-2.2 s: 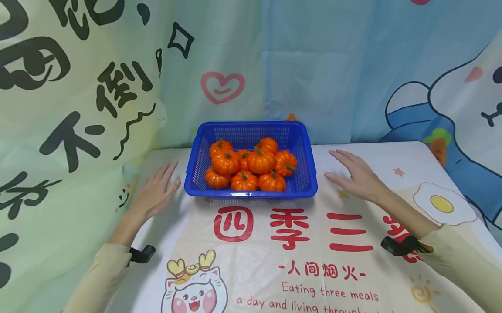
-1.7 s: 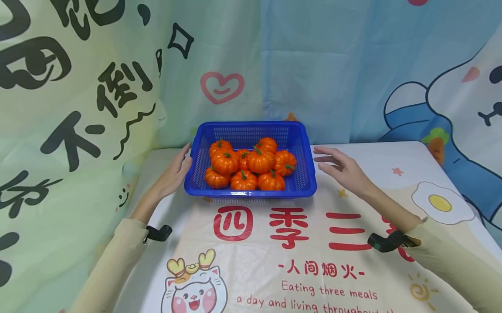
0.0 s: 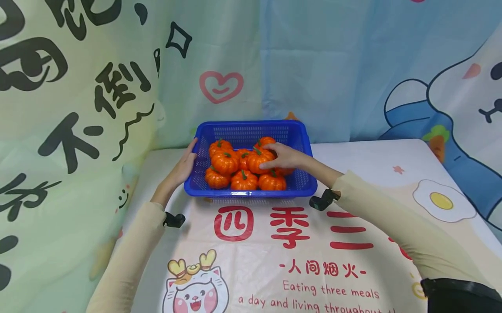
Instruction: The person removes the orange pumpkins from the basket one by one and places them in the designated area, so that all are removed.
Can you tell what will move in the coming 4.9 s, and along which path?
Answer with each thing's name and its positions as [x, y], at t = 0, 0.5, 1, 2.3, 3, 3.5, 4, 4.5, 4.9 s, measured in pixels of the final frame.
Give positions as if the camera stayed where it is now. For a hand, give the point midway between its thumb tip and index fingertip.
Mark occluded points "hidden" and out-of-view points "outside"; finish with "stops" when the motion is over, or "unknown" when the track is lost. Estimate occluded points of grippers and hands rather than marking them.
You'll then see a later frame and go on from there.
small orange pumpkin: [260, 161] [261, 161] [261, 162] [272, 161] [284, 163] [306, 150] [329, 140] [334, 141] [326, 155]
right hand: [268, 157] [267, 157] [267, 158] [281, 158] [294, 160] [316, 149] [338, 139] [342, 140] [331, 151]

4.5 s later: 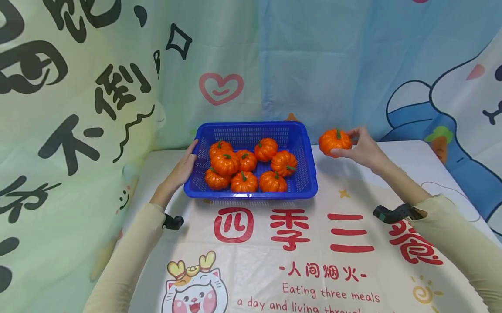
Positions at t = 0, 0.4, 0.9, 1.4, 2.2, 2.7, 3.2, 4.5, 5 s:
small orange pumpkin: [335, 143] [327, 157] stops
right hand: [343, 142] [332, 153] [332, 156] [332, 156] [332, 157] [336, 153] [314, 142] [235, 158] [231, 158]

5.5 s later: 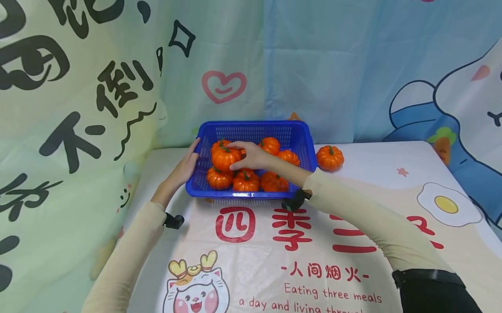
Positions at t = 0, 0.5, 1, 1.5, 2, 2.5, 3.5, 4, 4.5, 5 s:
small orange pumpkin: [227, 158] [245, 159] [258, 174] [269, 184] [292, 164] [346, 135] [358, 158] stops
right hand: [235, 157] [254, 157] [268, 171] [278, 182] [301, 163] [351, 136] [365, 158] [365, 158] [365, 159] [359, 134]

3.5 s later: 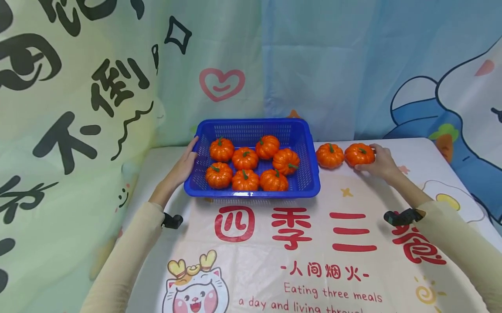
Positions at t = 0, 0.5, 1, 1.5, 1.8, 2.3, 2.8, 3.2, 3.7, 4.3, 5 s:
small orange pumpkin: [274, 181] [274, 181] [274, 181] [274, 181] [274, 181] [274, 181] [273, 182] [273, 181] [273, 180] [276, 174] [304, 166]
right hand: [366, 156] [365, 156] [366, 157] [360, 132] [329, 149] [294, 170] [280, 176] [279, 178] [278, 177] [280, 171] [309, 163]

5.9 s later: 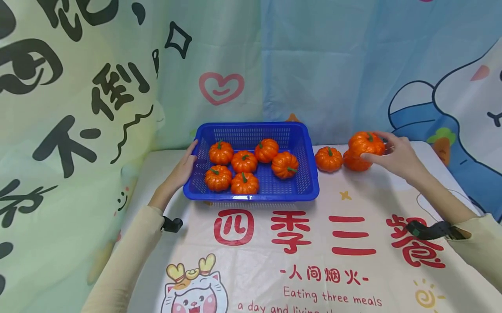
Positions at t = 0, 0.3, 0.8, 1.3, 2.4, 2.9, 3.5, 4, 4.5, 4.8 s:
small orange pumpkin: [366, 146] [393, 149] [394, 157] stops
right hand: [370, 145] [396, 146] [399, 155] [400, 159] [395, 147] [345, 157] [308, 173] [272, 183] [255, 180] [252, 181]

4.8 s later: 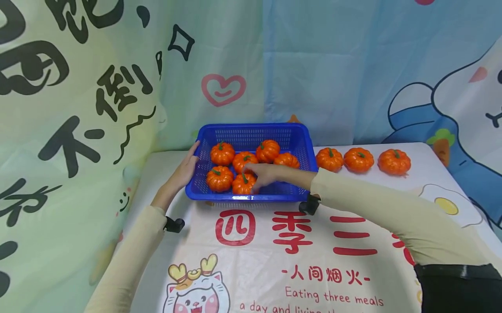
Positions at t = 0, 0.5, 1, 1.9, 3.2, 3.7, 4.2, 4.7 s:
small orange pumpkin: [245, 185] [245, 185] [250, 182] [288, 182] [347, 177] [336, 188] stops
right hand: [253, 181] [252, 182] [254, 178] [296, 175] [355, 173] [342, 184] [336, 185] [336, 185]

